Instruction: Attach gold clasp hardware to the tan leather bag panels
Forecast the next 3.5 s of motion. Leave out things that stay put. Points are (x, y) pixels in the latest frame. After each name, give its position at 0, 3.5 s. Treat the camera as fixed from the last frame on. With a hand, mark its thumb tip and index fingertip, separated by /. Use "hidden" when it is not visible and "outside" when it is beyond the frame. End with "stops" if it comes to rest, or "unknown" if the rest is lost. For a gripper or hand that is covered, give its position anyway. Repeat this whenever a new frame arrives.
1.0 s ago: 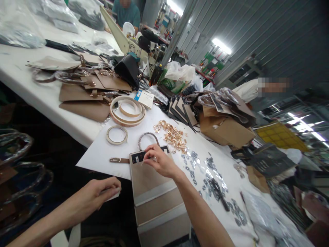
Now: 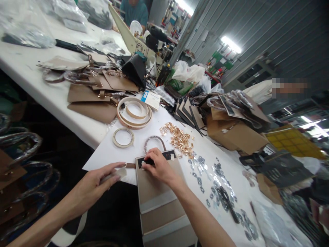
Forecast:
long white tape strip: (119, 174) (5, 164)
left hand: (121, 176)/(124, 163) (83, 126)/(71, 116)
right hand: (143, 165)/(145, 160) (152, 181)/(159, 160)

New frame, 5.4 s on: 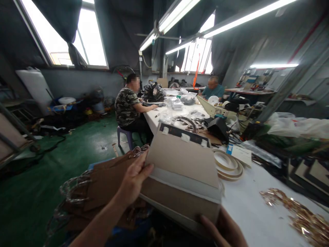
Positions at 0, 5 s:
left hand: (154, 164)/(154, 150) outside

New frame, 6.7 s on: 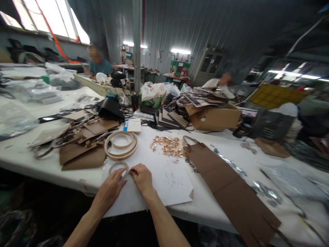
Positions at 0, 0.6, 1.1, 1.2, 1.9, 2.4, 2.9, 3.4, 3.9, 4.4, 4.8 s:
gold clasp: hidden hidden hidden hidden (165, 146) (177, 185) (178, 192) (180, 201) (182, 211) (182, 202) (181, 199)
left hand: (123, 181)/(125, 169) (128, 180)/(133, 176) (131, 176)/(133, 172) (135, 170)/(136, 165) (171, 147)/(169, 146) (183, 187)/(179, 185) (190, 211)/(183, 213) (186, 225)/(178, 226) (181, 213)/(177, 216) (180, 199)/(180, 192) (182, 203)/(180, 193)
right hand: (130, 172)/(128, 172) (133, 178)/(136, 175) (134, 188)/(135, 190) (146, 186)/(145, 186) (180, 179)/(180, 174) (187, 194)/(182, 172) (185, 210)/(179, 175) (181, 222)/(178, 181) (183, 217)/(183, 211) (191, 204)/(189, 204) (188, 202)/(185, 201)

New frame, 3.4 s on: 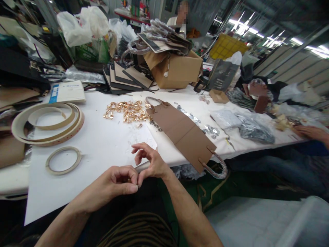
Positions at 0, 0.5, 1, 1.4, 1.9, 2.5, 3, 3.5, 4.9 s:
gold clasp: (135, 166) (137, 175) (138, 166) (137, 164) (138, 166) (138, 168) (139, 174) (141, 166) (149, 164)
left hand: (139, 188)/(133, 191) (137, 177)/(134, 180) (135, 165)/(136, 157) (137, 168)/(137, 158) (138, 171)/(138, 159) (139, 174)/(138, 163) (138, 181)/(142, 166) (140, 166)/(143, 155) (147, 170)/(153, 158)
right hand: (137, 185)/(133, 147) (137, 181)/(137, 176) (146, 166)/(146, 165) (144, 164)/(143, 164) (148, 163)/(145, 165) (146, 167)/(146, 168) (146, 168)/(142, 167) (147, 172)/(142, 164) (153, 167)/(152, 163)

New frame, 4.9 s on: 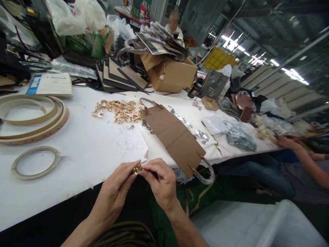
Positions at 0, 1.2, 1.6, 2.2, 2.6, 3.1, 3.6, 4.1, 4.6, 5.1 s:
brown leather bag panel with wrapped handles: (173, 137) (173, 137) (173, 137) (178, 137) (160, 137) (147, 160) (143, 160) stops
gold clasp: (137, 169) hidden (164, 157) (162, 153) (165, 154) (121, 151) (113, 156) stops

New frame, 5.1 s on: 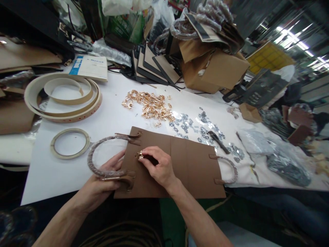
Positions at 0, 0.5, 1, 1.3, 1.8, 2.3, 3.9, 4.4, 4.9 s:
gold clasp: (140, 156) (144, 156) (144, 156) (140, 158) (137, 158) (134, 159) (131, 163) (132, 150) (132, 150)
left hand: (122, 185)/(127, 152) (132, 156)/(136, 153) (134, 155)/(137, 154) (134, 156)/(135, 153) (133, 155)/(132, 155) (134, 156)/(134, 157) (132, 156)/(129, 164) (132, 148)/(130, 149) unknown
right hand: (141, 161)/(140, 154) (142, 163)/(141, 156) (142, 164)/(141, 157) (141, 165)/(139, 159) (139, 164)/(135, 160) (139, 165)/(133, 161) (138, 169)/(130, 163) (162, 139)/(158, 133) (159, 125)/(157, 126)

